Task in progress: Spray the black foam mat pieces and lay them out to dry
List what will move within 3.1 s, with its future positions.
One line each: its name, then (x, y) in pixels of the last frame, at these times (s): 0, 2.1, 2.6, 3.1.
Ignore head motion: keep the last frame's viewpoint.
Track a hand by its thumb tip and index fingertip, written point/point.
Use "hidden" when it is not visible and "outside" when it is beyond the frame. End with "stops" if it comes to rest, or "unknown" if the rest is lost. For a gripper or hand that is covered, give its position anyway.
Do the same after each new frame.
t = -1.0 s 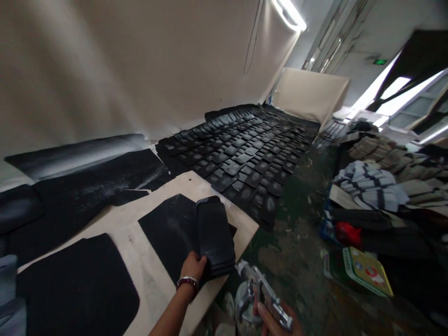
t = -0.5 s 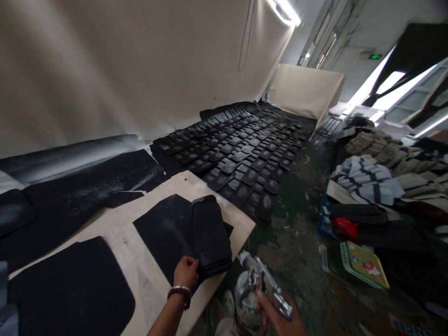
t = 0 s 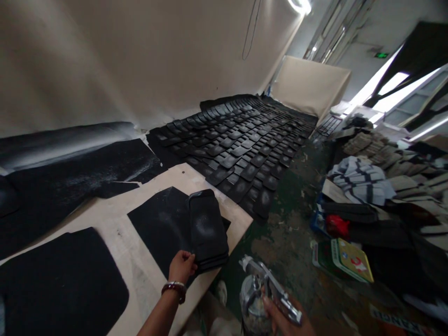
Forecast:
black foam mat piece: (207, 227) outside outside outside
black foam mat piece: hidden (189, 206) (189, 206) (209, 230)
left hand: (194, 254)/(190, 257) outside (148, 251)/(149, 253) (197, 256)/(194, 261)

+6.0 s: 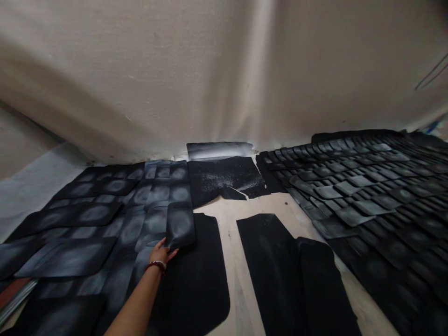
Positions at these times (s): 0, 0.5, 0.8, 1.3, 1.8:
black foam mat piece: (181, 225) (195, 226) stops
black foam mat piece: (325, 287) (325, 287) (331, 305) stops
left hand: (172, 248)/(168, 238) (241, 284)/(237, 283) outside outside outside

